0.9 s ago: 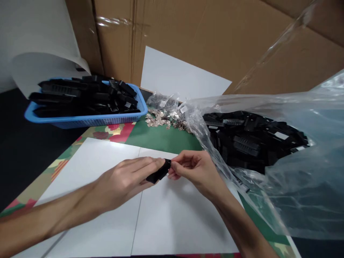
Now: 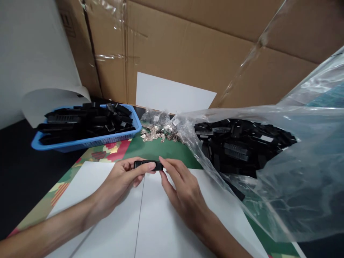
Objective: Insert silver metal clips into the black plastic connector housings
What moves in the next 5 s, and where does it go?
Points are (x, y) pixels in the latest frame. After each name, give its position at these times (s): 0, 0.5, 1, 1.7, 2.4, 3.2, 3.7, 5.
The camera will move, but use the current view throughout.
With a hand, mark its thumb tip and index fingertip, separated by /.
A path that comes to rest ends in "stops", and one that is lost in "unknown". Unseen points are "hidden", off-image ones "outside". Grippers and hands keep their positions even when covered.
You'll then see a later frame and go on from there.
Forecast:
black plastic connector housing: (148, 166) (148, 168) (201, 135) hidden hidden hidden hidden hidden
black connector housing with white label: hidden hidden hidden hidden (141, 187) (165, 160) (162, 165) (160, 166)
left hand: (156, 165)/(150, 173) (158, 172)/(151, 174) (151, 168)/(147, 146) (111, 127)/(112, 123) (123, 106)/(119, 104) (159, 153)/(157, 154) (161, 170)/(158, 164) (161, 170)/(159, 167)
right hand: (165, 173)/(159, 159) (171, 178)/(165, 164) (207, 151)/(211, 143) (144, 191)/(145, 179) (149, 184)/(143, 191) (172, 162)/(173, 159) (166, 168)/(165, 159) (167, 168)/(164, 159)

